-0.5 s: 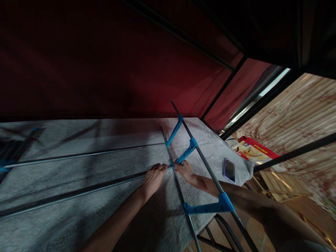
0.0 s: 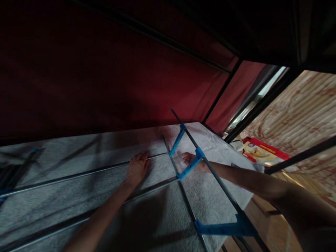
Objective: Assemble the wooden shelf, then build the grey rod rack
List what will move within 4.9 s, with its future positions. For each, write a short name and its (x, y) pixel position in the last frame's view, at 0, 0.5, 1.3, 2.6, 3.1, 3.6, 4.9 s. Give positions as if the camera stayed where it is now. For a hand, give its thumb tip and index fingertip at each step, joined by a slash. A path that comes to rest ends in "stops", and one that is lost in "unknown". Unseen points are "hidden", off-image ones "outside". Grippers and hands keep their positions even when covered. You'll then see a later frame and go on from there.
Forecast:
grey rod rack with blue connectors: (134, 197) (134, 199) (132, 199) (130, 201) (108, 212) (108, 212) (117, 209)
left hand: (148, 161)/(148, 155) (146, 161)/(151, 160) (145, 162)/(152, 159) (145, 165)/(152, 160) (84, 217)/(90, 202) outside unknown

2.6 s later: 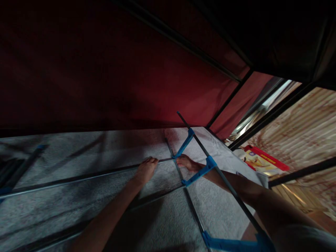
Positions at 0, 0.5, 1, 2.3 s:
grey rod rack with blue connectors: (136, 205) (118, 218) (118, 218) (124, 214)
left hand: (153, 168)/(159, 163) (95, 222)/(101, 205) outside unknown

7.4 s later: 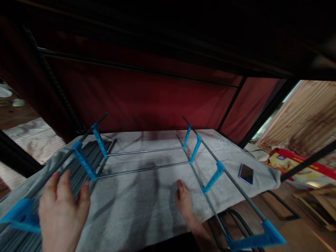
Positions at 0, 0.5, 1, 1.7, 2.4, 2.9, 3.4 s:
right hand: (180, 193)/(177, 183) (194, 170)/(198, 163) (191, 161)/(189, 160) (191, 163)/(191, 164) stops

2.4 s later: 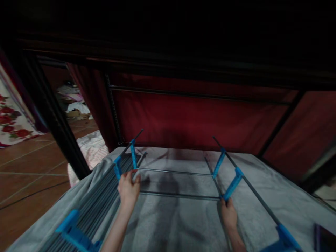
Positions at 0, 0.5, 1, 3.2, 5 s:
left hand: (137, 175)/(134, 172) (128, 182)/(126, 185) (130, 189)/(126, 192) (150, 134)/(154, 132) unknown
right hand: (224, 200)/(224, 199) (224, 200)/(224, 196) (228, 202)/(227, 200) (209, 230)/(207, 217) (209, 229)/(206, 213)

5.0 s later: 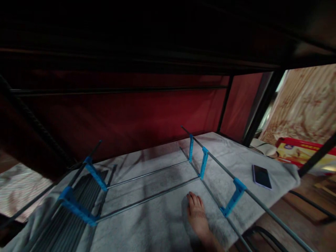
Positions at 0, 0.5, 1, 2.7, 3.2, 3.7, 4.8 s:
grey rod rack with blue connectors: (158, 195) (158, 195) (158, 195) hidden (165, 189) (153, 195) (150, 204)
grey metal rod: hidden hidden (126, 155) (137, 152) (138, 152) (142, 150) (147, 151)
right hand: (192, 208)/(187, 197) (192, 208)/(186, 197) (193, 197)/(187, 189) unknown

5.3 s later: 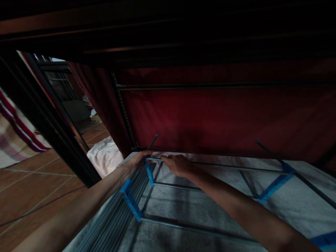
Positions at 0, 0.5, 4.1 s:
grey rod rack with blue connectors: (194, 228) hidden (206, 228)
grey metal rod: (207, 164) (207, 164) (201, 161)
right hand: (165, 162)/(160, 159) (165, 163)/(161, 160) (277, 177)/(276, 170)

